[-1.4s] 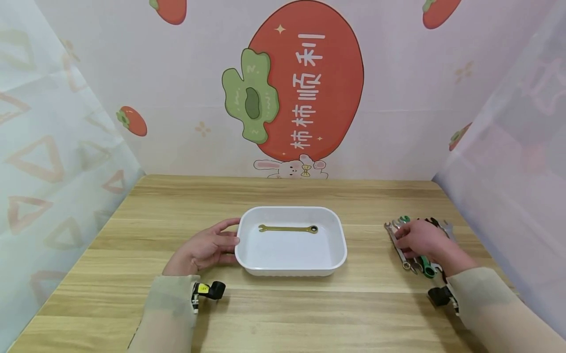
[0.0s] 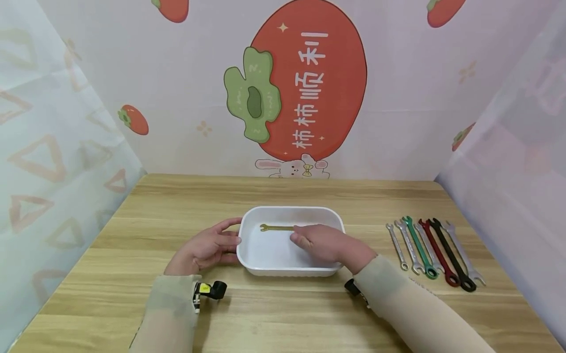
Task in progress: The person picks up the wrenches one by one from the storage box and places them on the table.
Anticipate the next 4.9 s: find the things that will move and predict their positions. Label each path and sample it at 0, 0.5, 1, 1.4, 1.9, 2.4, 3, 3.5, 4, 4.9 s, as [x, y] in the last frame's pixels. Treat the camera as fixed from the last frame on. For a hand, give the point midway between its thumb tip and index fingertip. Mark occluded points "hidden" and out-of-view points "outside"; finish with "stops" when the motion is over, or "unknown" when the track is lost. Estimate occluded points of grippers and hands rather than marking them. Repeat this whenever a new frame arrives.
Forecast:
gold ratchet wrench: [290, 227] [291, 233] [293, 240] [295, 244] [296, 249] [297, 246] [301, 226] [318, 216] [370, 208] [383, 242]
right hand: [291, 235] [292, 234] [291, 242] [291, 241] [293, 247] [293, 245] [300, 226] [318, 210] [371, 202] [386, 237]

